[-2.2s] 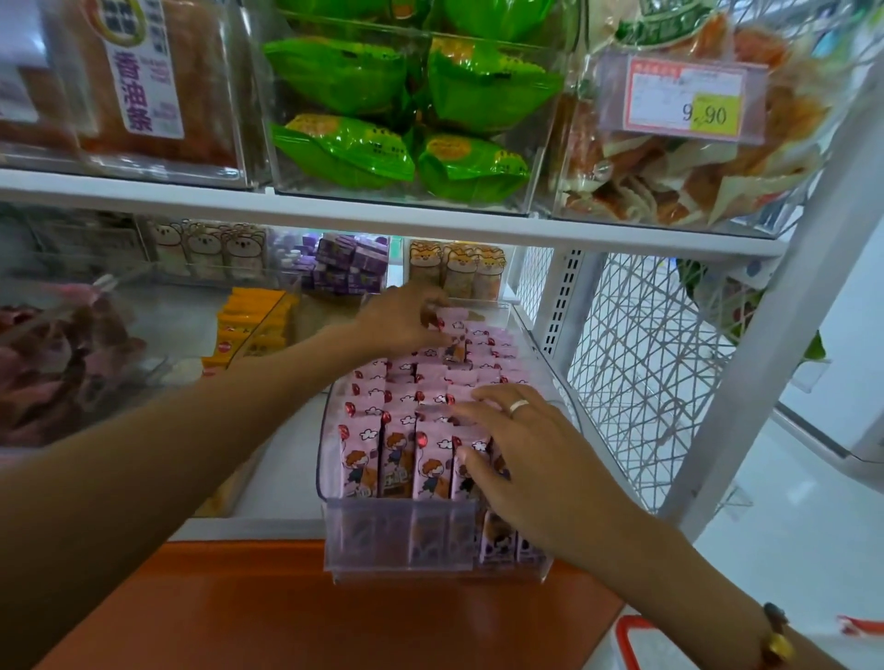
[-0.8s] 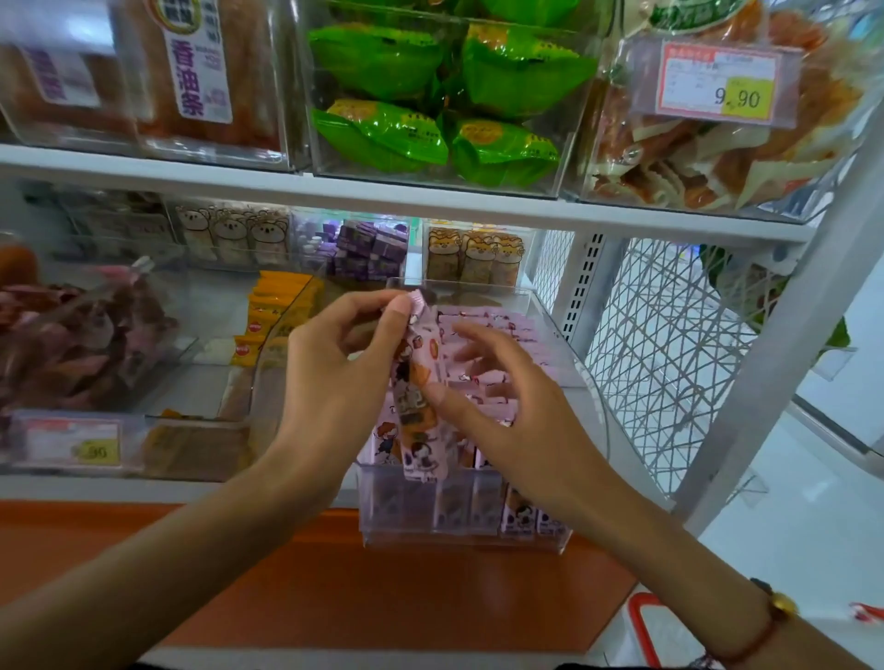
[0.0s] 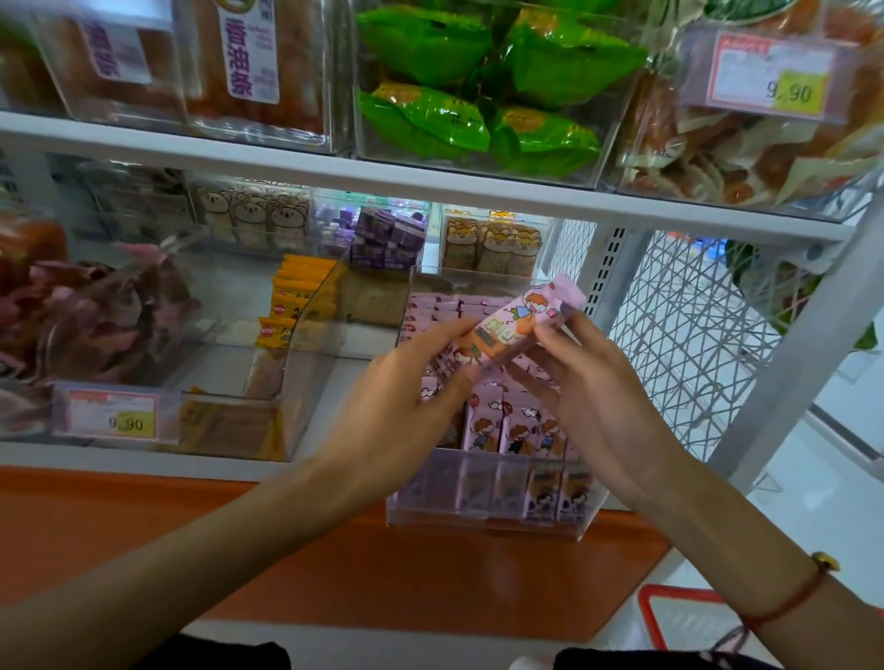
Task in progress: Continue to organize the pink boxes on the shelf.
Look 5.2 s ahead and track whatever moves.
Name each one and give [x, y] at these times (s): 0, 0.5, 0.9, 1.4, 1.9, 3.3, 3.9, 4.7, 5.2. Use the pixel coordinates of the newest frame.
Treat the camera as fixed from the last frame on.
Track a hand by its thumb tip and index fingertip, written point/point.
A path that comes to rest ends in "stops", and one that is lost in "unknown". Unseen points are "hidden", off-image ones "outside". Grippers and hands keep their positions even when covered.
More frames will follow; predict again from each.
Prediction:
pink cartoon snack packet: [508, 327] [498, 348] [510, 333] [520, 340] [470, 303] [490, 304] hidden hidden hidden
pink cartoon snack packet: hidden hidden hidden hidden hidden hidden hidden [480, 286] [491, 318]
left hand: [479, 359]/[485, 303] [479, 365]/[490, 303] [495, 369]/[501, 317] [502, 374]/[513, 329] [489, 341]/[462, 295] [483, 296]/[478, 256] [508, 333]/[506, 336] [455, 236]/[455, 236] [475, 293]/[473, 264]
right hand: [533, 326]/[517, 316] [489, 375]/[508, 313] [554, 321]/[534, 297] [567, 307]/[546, 297] [486, 363]/[498, 311] [498, 413]/[491, 362] [508, 389]/[500, 343] [491, 381]/[494, 350] [491, 341]/[499, 313]

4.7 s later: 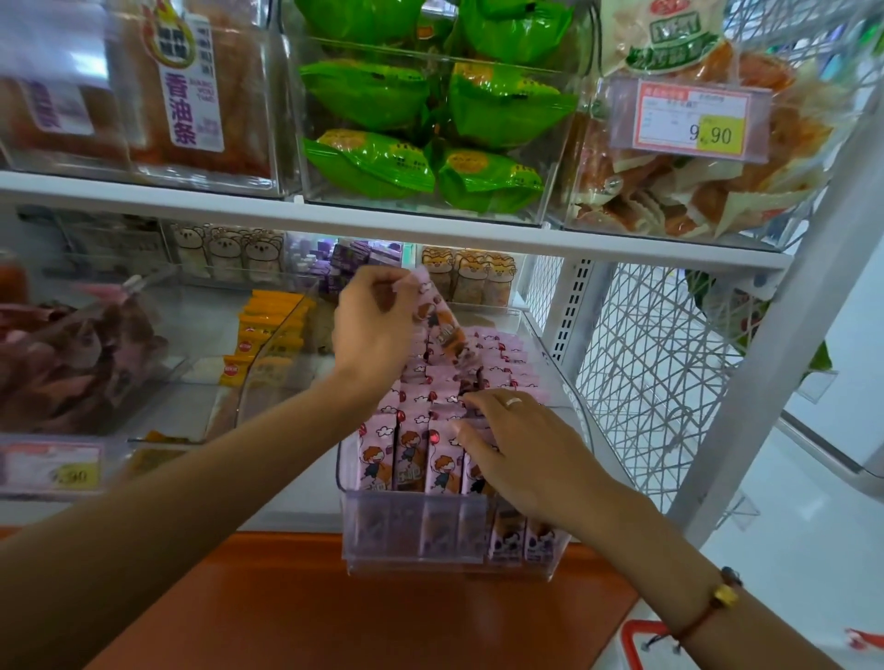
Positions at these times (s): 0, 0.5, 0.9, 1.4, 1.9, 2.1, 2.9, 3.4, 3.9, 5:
pink cartoon snack packet: [438, 321] [439, 356] [469, 364] [458, 382] [454, 385] [455, 396] [451, 374] [431, 354] [460, 341] hidden
left hand: [409, 272]/[411, 271] [418, 334]/[417, 304] [468, 407]/[451, 359] [462, 414]/[458, 354] [447, 373]/[454, 364] [451, 377]/[456, 380] [441, 367]/[440, 335] [415, 332]/[396, 319] [432, 363]/[426, 303] [470, 381]/[474, 374]
right hand: [450, 417]/[456, 383] [440, 379]/[452, 348] [458, 369]/[456, 368] [456, 381]/[477, 351] [468, 371]/[467, 347] [468, 376]/[467, 357] [429, 409]/[455, 320] [448, 413]/[471, 344] [511, 349]/[528, 322] [463, 442]/[454, 397]

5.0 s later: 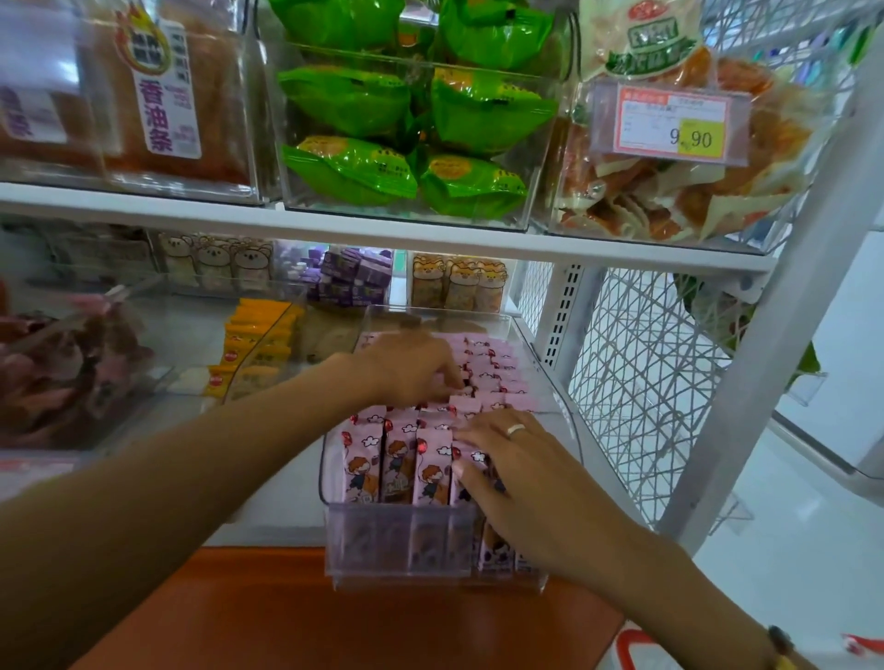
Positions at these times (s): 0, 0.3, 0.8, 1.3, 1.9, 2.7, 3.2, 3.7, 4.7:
pink cartoon snack packet: hidden hidden [431, 336] [454, 362] [462, 367] [455, 377] [460, 400] [434, 375] [446, 405]
left hand: [459, 389]/[463, 381] [481, 386]/[477, 382] [409, 297]/[409, 292] [418, 357]/[413, 313] [436, 398]/[445, 350] [443, 412]/[439, 366] [450, 408]/[471, 407] [423, 396]/[430, 347] [452, 428]/[455, 365]
right hand: [449, 452]/[440, 405] [456, 442]/[446, 389] [440, 431]/[447, 379] [445, 374]/[449, 359] [482, 357]/[470, 349] [466, 380]/[465, 352] [489, 362]/[477, 367] [436, 410]/[446, 355] [477, 371]/[472, 375]

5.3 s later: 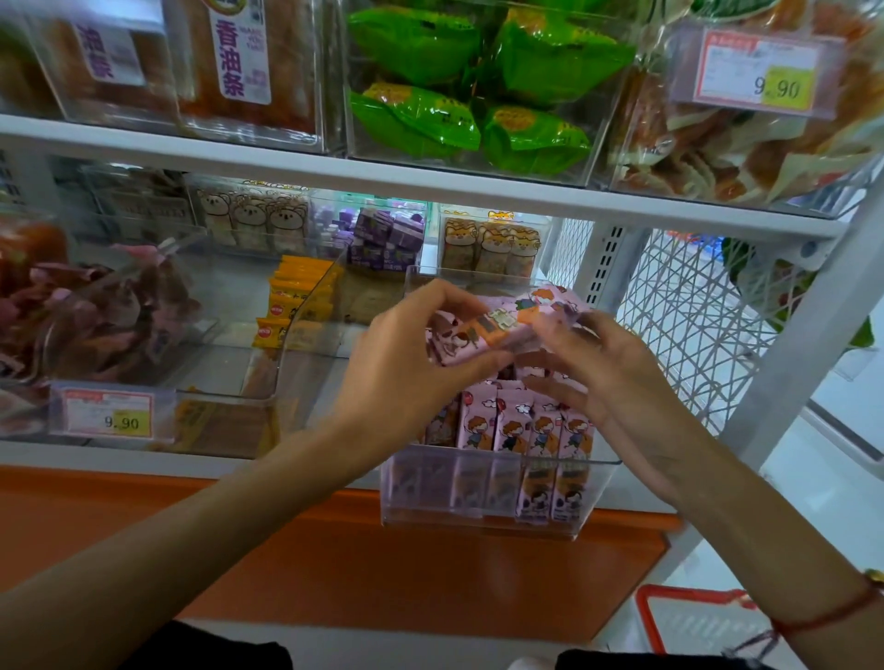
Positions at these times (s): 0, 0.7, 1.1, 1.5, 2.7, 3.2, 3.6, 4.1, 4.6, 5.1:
pink cartoon snack packet: [507, 322] [509, 273] [484, 274] [507, 343] hidden hidden hidden hidden hidden hidden
pink cartoon snack packet: hidden hidden hidden hidden [508, 331] [517, 334] [510, 333] [513, 336] [525, 359] [506, 333]
left hand: [518, 355]/[492, 313] [531, 308]/[519, 280] [495, 286]/[473, 255] [522, 363]/[516, 342] [513, 278]/[509, 276] [508, 334]/[512, 269] [519, 363]/[513, 300] [504, 357]/[502, 293] [523, 376]/[529, 349] [504, 356]/[501, 304]
right hand: [538, 335]/[532, 306] [516, 350]/[536, 308] [546, 350]/[573, 310] [511, 416]/[498, 365] [522, 402]/[505, 366] [503, 337]/[504, 329] [523, 330]/[509, 335] [527, 337]/[526, 304] [534, 326]/[539, 313] [535, 323]/[522, 314]

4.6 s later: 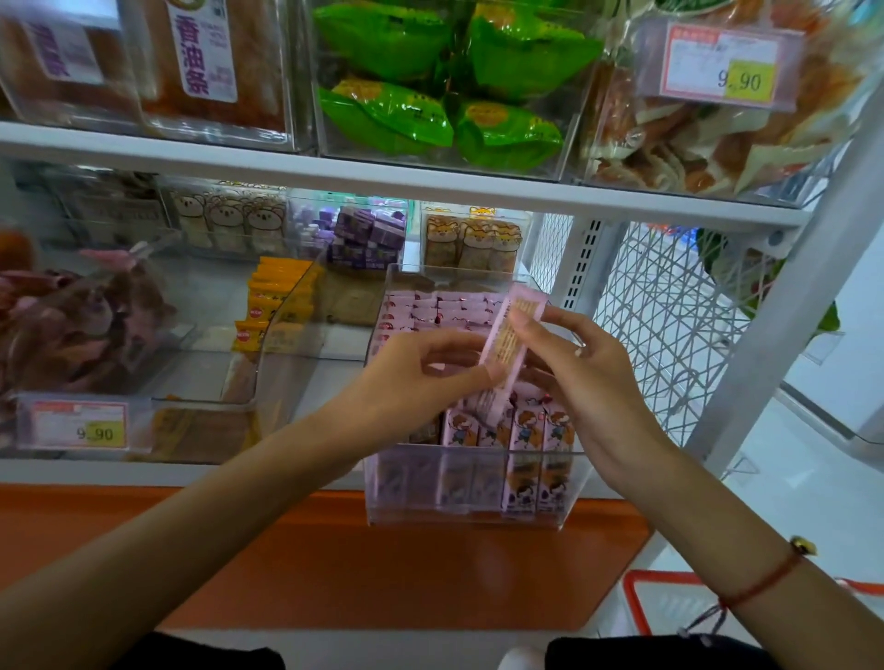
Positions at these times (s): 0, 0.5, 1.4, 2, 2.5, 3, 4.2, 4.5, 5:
pink cartoon snack packet: [504, 354] [484, 328] [483, 329] [509, 364] [549, 321] [503, 364] hidden hidden hidden
pink cartoon snack packet: [490, 442] [490, 442] [490, 442] [490, 442] [490, 442] [490, 442] [493, 433] [519, 324] [509, 332]
left hand: [502, 371]/[508, 344] [483, 352]/[479, 299] [474, 359]/[458, 310] [522, 338]/[511, 370] [489, 385]/[496, 353] [488, 405]/[494, 369] [483, 396]/[489, 349] [512, 371]/[497, 315] [495, 366]/[493, 326]
right hand: [512, 321]/[517, 308] [511, 318]/[500, 309] [488, 365]/[499, 302] [536, 315]/[519, 343] [570, 305]/[590, 285] [479, 379]/[475, 353] [488, 409]/[481, 379] [545, 291]/[559, 269] [525, 317]/[514, 295]

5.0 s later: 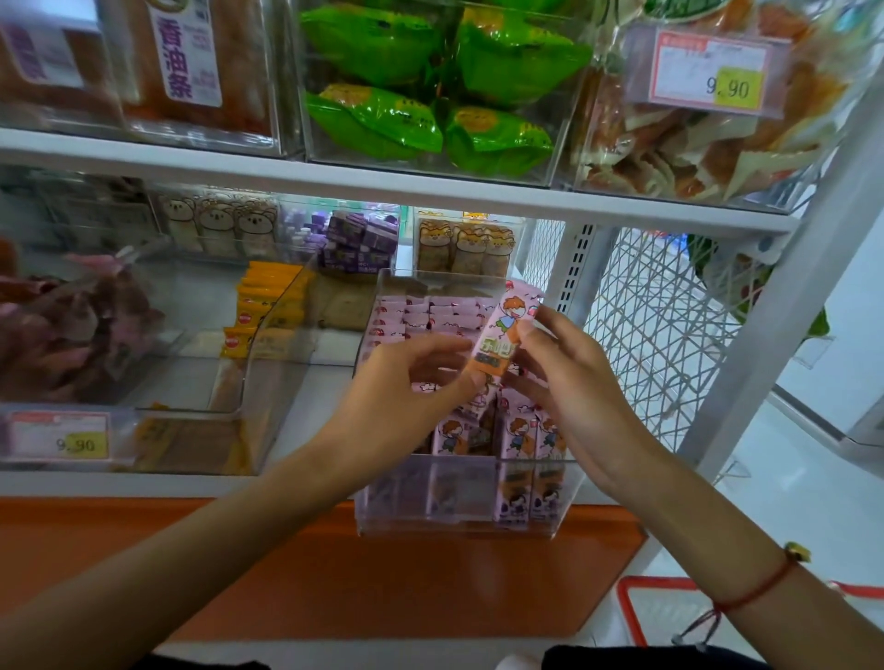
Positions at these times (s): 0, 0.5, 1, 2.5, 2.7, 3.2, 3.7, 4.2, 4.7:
pink cartoon snack packet: [500, 338] [503, 343] [484, 359] [468, 342] [473, 385] [486, 438] [483, 449] stops
left hand: [486, 373]/[484, 332] [486, 370]/[487, 323] [473, 351]/[492, 365] [484, 343]/[460, 284] [508, 384]/[478, 345] [517, 432]/[501, 382] [405, 362]/[400, 302] [388, 360]/[371, 319] [452, 349]/[419, 274]
right hand: [516, 323]/[505, 301] [504, 339]/[502, 298] [505, 337]/[490, 328] [513, 345]/[514, 318] [555, 352]/[553, 308] [571, 391]/[567, 343] [502, 303]/[494, 295] [489, 275]/[495, 283] [521, 271]/[516, 269]

